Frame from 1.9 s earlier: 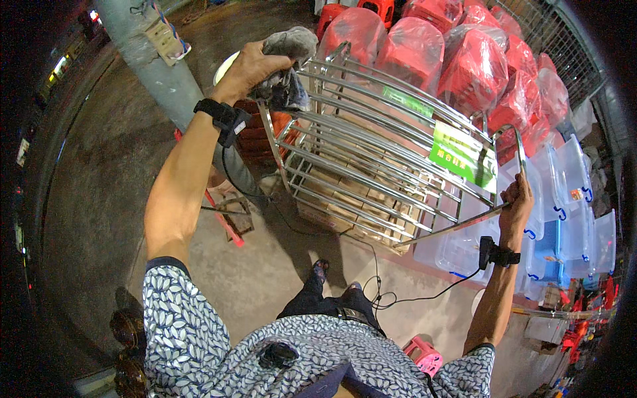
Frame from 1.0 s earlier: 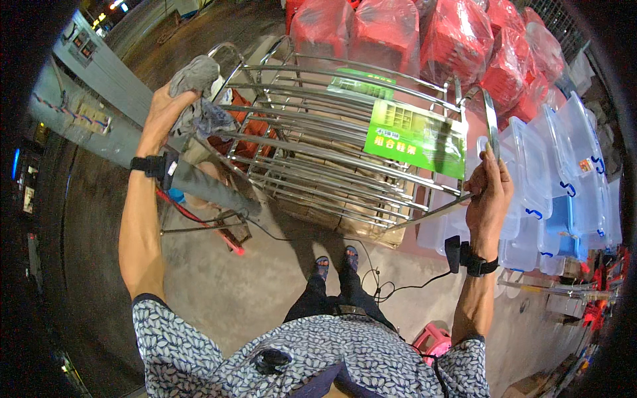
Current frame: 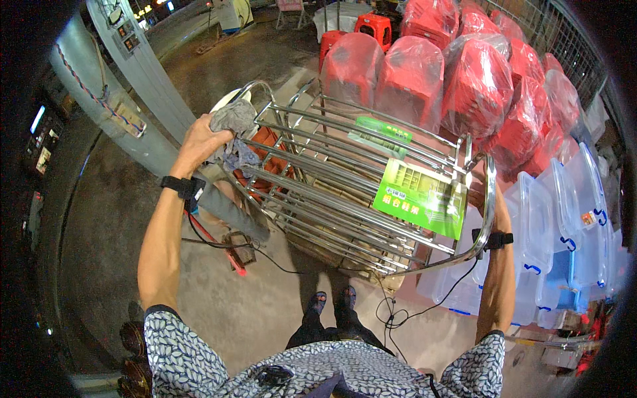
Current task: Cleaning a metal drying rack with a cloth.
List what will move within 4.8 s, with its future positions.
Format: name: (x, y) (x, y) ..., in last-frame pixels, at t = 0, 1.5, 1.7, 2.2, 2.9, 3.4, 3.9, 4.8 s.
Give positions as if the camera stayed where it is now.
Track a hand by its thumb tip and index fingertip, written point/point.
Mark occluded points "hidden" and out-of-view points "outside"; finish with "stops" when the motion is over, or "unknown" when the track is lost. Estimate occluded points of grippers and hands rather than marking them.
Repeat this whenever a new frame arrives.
chrome tiered rack with green label: (350, 194) (347, 190) (343, 191) (342, 196) (328, 206) (322, 211) (321, 213) (277, 238)
grey cloth: (235, 131) (228, 141) (226, 143) (228, 142) (228, 133) (226, 136) (221, 141) (184, 166)
left hand: (229, 131)/(225, 119) (217, 142)/(212, 120) (216, 144)/(210, 122) (216, 142)/(209, 118) (219, 134)/(215, 114) (219, 140)/(223, 120) (218, 145)/(222, 129) (175, 169)/(181, 152)
right hand: (488, 174)/(471, 171) (461, 162)/(460, 169) (460, 167)/(454, 163) (467, 183)/(461, 179) (482, 248)/(458, 231) (484, 250)/(468, 237) (483, 232)/(470, 229) (505, 258)/(493, 266)

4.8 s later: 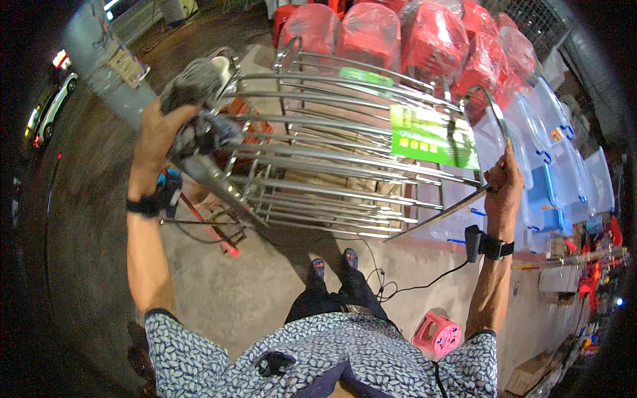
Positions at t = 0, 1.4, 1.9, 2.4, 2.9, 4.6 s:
chrome tiered rack with green label: (333, 154) (336, 223) (341, 234) (348, 246) (352, 254) (347, 252)
grey cloth: (202, 104) (246, 222) (286, 257) (296, 285) (321, 309) (381, 313)
small pink plastic stool: (437, 334) (437, 334) (437, 334) (437, 334) (434, 293) (454, 287)
left hand: (193, 106)/(196, 91) (238, 224)/(218, 210) (285, 257)/(278, 250) (297, 287)/(285, 287) (324, 312)/(314, 308) (382, 314)/(380, 319)
right hand: (509, 149)/(502, 159) (447, 226)/(438, 240) (434, 216)/(429, 215) (435, 227)/(435, 223) (462, 299)/(460, 299) (460, 342)/(457, 346)

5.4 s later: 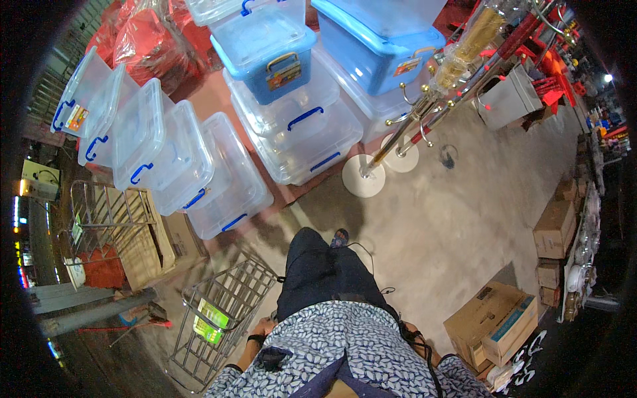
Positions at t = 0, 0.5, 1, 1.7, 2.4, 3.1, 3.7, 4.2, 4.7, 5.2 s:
grey cloth: (273, 316) (280, 278) (276, 290) (279, 288) (280, 289) (280, 292) (279, 299) (286, 322) (354, 363) (387, 390)
left hand: (278, 320)/(273, 318) (278, 281)/(285, 277) (276, 294)/(274, 294) (278, 302)/(285, 297) (281, 297)/(276, 293) (288, 300)/(283, 299) (282, 309)/(278, 310) (292, 329)/(290, 328) (356, 363)/(357, 362) (399, 397)/(392, 397)
right hand: (381, 323)/(380, 323) (384, 313)/(383, 311) (391, 319)/(390, 316) (397, 306)/(395, 300) (405, 299)/(406, 302) (409, 291)/(404, 288) (397, 273)/(392, 271) (377, 232)/(377, 233) (324, 204)/(325, 202) (316, 265)/(309, 264)

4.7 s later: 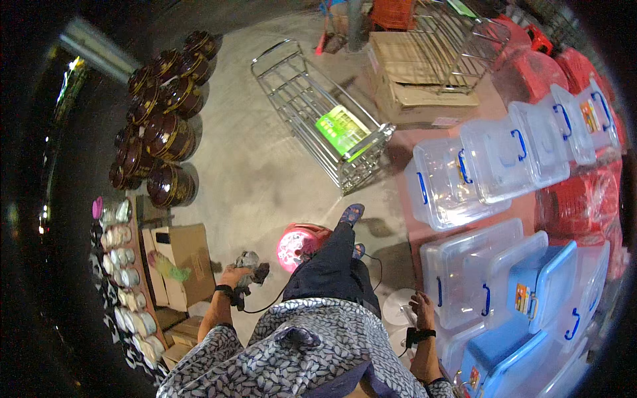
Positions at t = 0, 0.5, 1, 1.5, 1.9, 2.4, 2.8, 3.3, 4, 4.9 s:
chrome tiered rack with green label: (320, 117) (320, 117) (320, 117) (320, 117) (320, 117) (243, 137) (268, 115) (260, 113) (277, 134) (276, 128)
grey cloth: (250, 267) (197, 275) (174, 239) (237, 205) (215, 176) (161, 199) (235, 174) (257, 168) (219, 178) (235, 166)
left hand: (251, 271)/(248, 268) (186, 284)/(186, 276) (145, 237)/(156, 234) (210, 212)/(215, 208) (191, 171)/(210, 162) (151, 206)/(153, 198) (225, 174)/(228, 165) (259, 169)/(259, 157) (218, 175)/(214, 166) (227, 158)/(229, 167)
right hand: (417, 292)/(414, 289) (361, 260)/(364, 252) (308, 249)/(309, 248) (354, 292)/(356, 294) (362, 327)/(362, 328) (345, 285)/(345, 282) (370, 239)/(371, 233) (345, 159)/(344, 154) (334, 115)/(345, 106) (336, 123)/(343, 114)

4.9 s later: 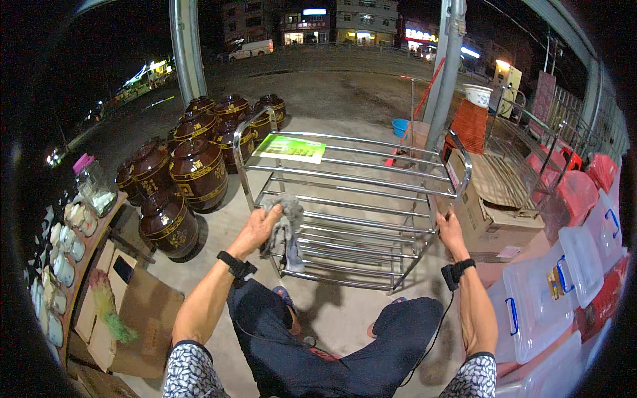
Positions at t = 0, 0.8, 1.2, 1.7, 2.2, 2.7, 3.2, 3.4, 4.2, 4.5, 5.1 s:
chrome tiered rack with green label: (348, 209) (341, 197) (341, 197) (341, 197) (341, 197) (341, 197) (341, 197) (341, 197) (337, 198) (337, 198) (342, 195)
grey cloth: (285, 227) (336, 257) (337, 245) (341, 246) (362, 252) (363, 251) (277, 194) (232, 118) (244, 202) (220, 157) (248, 123)
left hand: (279, 206)/(273, 225) (333, 224)/(331, 232) (332, 224)/(337, 227) (335, 233)/(336, 235) (348, 236)/(346, 224) (364, 252)/(352, 217) (279, 194)/(265, 171) (234, 118)/(212, 102) (244, 198)/(236, 188) (219, 152)/(220, 145) (245, 120)/(242, 114)
right hand: (438, 213)/(444, 206) (347, 230)/(344, 231) (355, 221)/(351, 222) (362, 221)/(354, 223) (381, 209)/(362, 217) (378, 213)/(360, 219) (456, 186)/(461, 173) (479, 164)/(490, 158) (465, 152)/(459, 169) (469, 156)/(463, 174) (466, 156)/(462, 176)

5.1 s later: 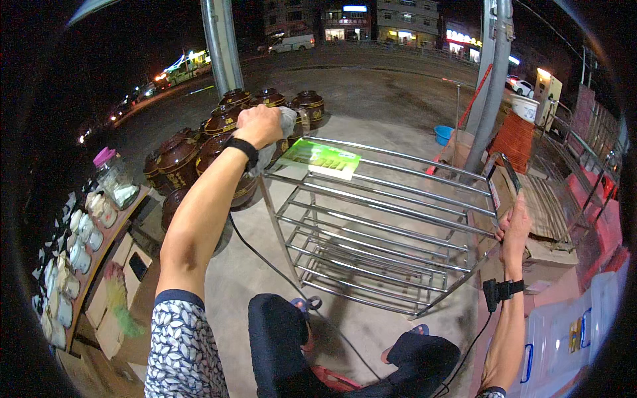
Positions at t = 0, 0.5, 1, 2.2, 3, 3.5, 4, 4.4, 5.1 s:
chrome tiered rack with green label: (378, 224) (384, 219) (374, 224) (362, 216) (378, 226) (385, 231) (376, 220) (384, 219) (401, 227)
grey cloth: (277, 131) (300, 124) (273, 132) (283, 154) (235, 228) (347, 228) (516, 205) (497, 171) (472, 177)
left hand: (274, 127)/(270, 121) (303, 115)/(296, 106) (280, 122)/(271, 114) (285, 145)/(294, 137) (236, 216)/(239, 208) (350, 224)/(347, 198) (525, 191)/(517, 181) (500, 149)/(492, 150) (482, 164)/(466, 158)
right hand: (522, 195)/(514, 217) (526, 206)/(515, 228) (524, 198)/(511, 217) (534, 200)/(525, 225) (524, 198)/(508, 215) (527, 201)/(509, 217) (530, 212)/(513, 194) (522, 208)/(503, 227) (523, 212)/(505, 227)

